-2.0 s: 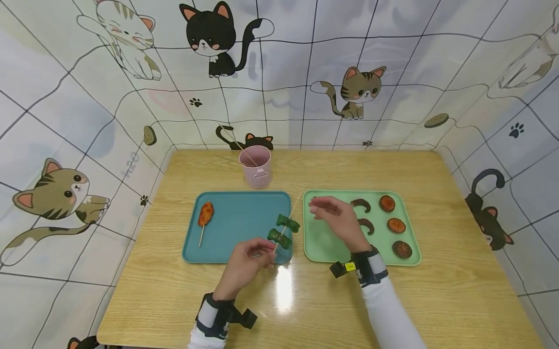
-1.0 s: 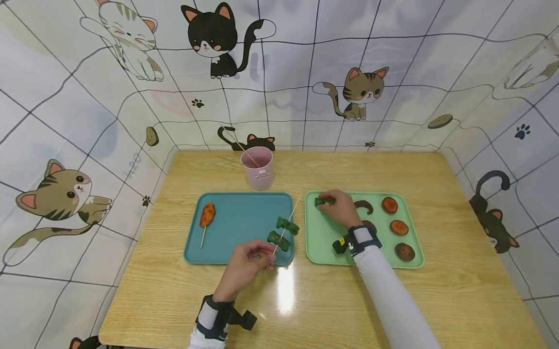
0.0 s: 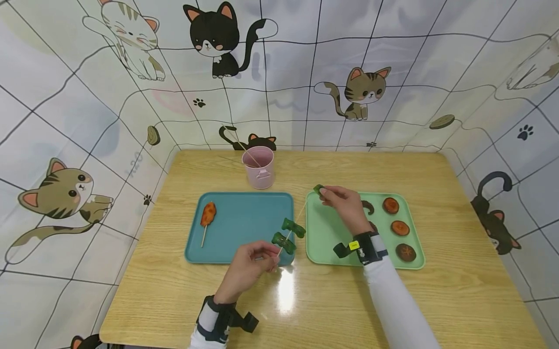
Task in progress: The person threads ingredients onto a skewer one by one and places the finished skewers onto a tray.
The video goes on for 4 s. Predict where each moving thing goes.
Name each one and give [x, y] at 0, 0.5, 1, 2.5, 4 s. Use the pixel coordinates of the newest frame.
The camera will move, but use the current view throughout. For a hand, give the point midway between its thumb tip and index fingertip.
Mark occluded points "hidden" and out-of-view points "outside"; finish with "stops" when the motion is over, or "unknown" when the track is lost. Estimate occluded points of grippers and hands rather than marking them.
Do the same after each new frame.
green vegetable piece: [319, 190] [318, 195] [314, 199] stops
right hand: [325, 190] [325, 195] [321, 201] stops

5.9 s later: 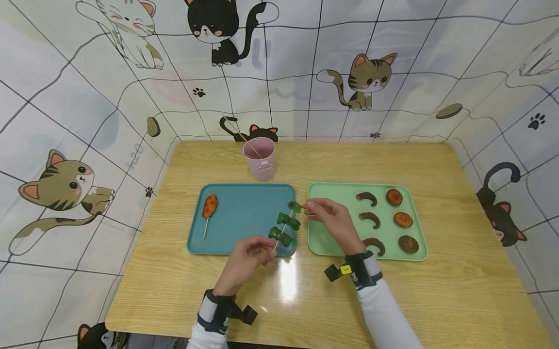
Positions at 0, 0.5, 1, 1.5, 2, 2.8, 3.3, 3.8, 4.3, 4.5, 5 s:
wooden skewer with green vegetable pieces: [286, 226] [252, 212] [233, 212] [224, 213] [224, 213] stops
green vegetable piece: [295, 207] [257, 196] [236, 196] [225, 198] [225, 199] hidden hidden hidden hidden hidden hidden
long wooden skewer: [249, 143] [249, 143] [249, 143] [249, 143] [249, 143] [249, 143] [249, 143] [245, 142] [245, 141] [248, 140] [267, 128]
left hand: [278, 249] [250, 236] [232, 233] [223, 232] [223, 234] [234, 201] [249, 167] [259, 157] stops
right hand: [311, 203] [299, 210] [299, 217] [299, 215] [298, 216] [296, 196] [278, 151] [256, 144] [252, 148] [253, 145] [270, 122]

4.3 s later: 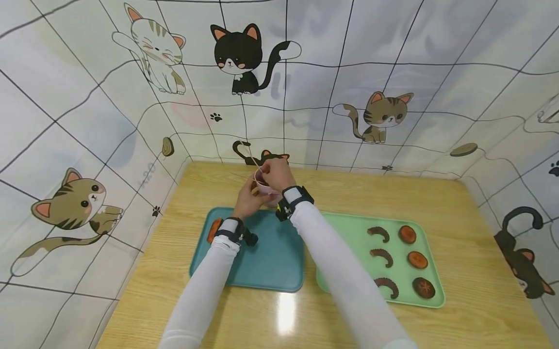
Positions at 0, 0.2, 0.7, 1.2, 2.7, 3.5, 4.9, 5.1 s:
long wooden skewer: [257, 164] [260, 164] [281, 153] [324, 147] [326, 232] [306, 234] [307, 244] [313, 250]
curved brown octopus tentacle: [380, 231] [380, 231] [380, 231] [380, 231] [380, 231] hidden [372, 215] [370, 210]
left hand: [270, 182] [271, 181] [271, 182] [261, 190] [299, 270] [284, 270] [287, 279] [291, 284]
right hand: [264, 172] [266, 169] [285, 148] [322, 153] [320, 245] [372, 217] [378, 215] [376, 211]

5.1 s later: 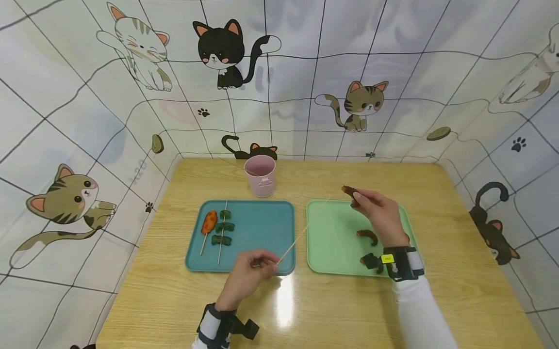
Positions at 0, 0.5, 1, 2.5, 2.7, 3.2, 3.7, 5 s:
long wooden skewer: [301, 234] [310, 233] [308, 232] [300, 218] [300, 217] [292, 217] [290, 217] [294, 220]
curved brown octopus tentacle: [352, 193] [340, 195] [334, 198] [288, 239] [287, 240] [280, 240] stops
curved brown octopus tentacle: [369, 235] [369, 235] [369, 235] [369, 235] [369, 235] [369, 233] [368, 232] [364, 214]
left hand: [281, 265] [286, 268] [286, 267] [286, 254] [284, 253] [277, 252] stops
right hand: [358, 194] [348, 196] [341, 199] [294, 242] [298, 237] [346, 217] [372, 226] [370, 217]

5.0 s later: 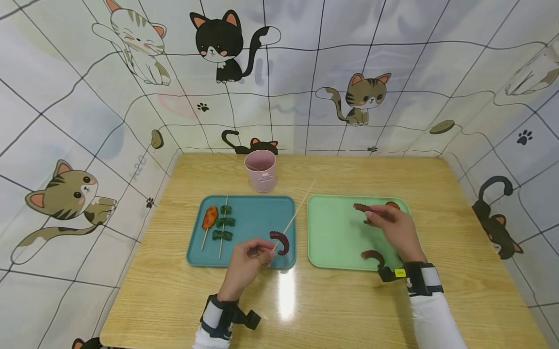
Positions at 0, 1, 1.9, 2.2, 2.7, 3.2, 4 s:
long wooden skewer: [294, 215] [311, 225] [309, 225] [308, 224] [306, 224] [306, 225] [299, 223]
curved brown octopus tentacle: [282, 238] [293, 249] [292, 248] [291, 249] [292, 247] [292, 246] [287, 244]
curved brown octopus tentacle: [365, 209] [343, 190] [332, 195] [327, 199] [316, 211] [307, 222] [299, 225]
left hand: [278, 251] [288, 261] [287, 260] [287, 260] [288, 258] [288, 258] [282, 256]
right hand: [371, 212] [350, 192] [338, 199] [332, 204] [320, 217] [312, 228] [329, 220]

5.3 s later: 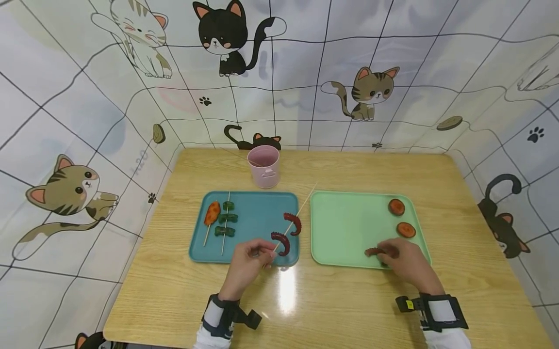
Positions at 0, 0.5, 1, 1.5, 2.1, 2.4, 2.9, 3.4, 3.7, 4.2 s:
long wooden skewer: [295, 218] [296, 218] [300, 222] [311, 225] [317, 225] [317, 225] [315, 224] [312, 226] stops
curved brown octopus tentacle: [283, 239] [283, 240] [288, 242] [295, 247] [298, 247] [298, 247] [297, 246] [295, 249] [295, 247] [297, 245]
curved brown octopus tentacle: [295, 220] [296, 220] [301, 222] [309, 228] stops
curved brown octopus tentacle: [377, 251] [376, 246] [371, 217] [364, 192] [348, 188] [345, 189] [342, 191] [337, 198] [325, 208] [320, 211]
left hand: [278, 252] [279, 252] [283, 254] [290, 259] stops
right hand: [382, 254] [382, 249] [378, 222] [370, 196] [354, 192] [350, 193] [348, 196] [342, 203] [332, 211] [325, 215]

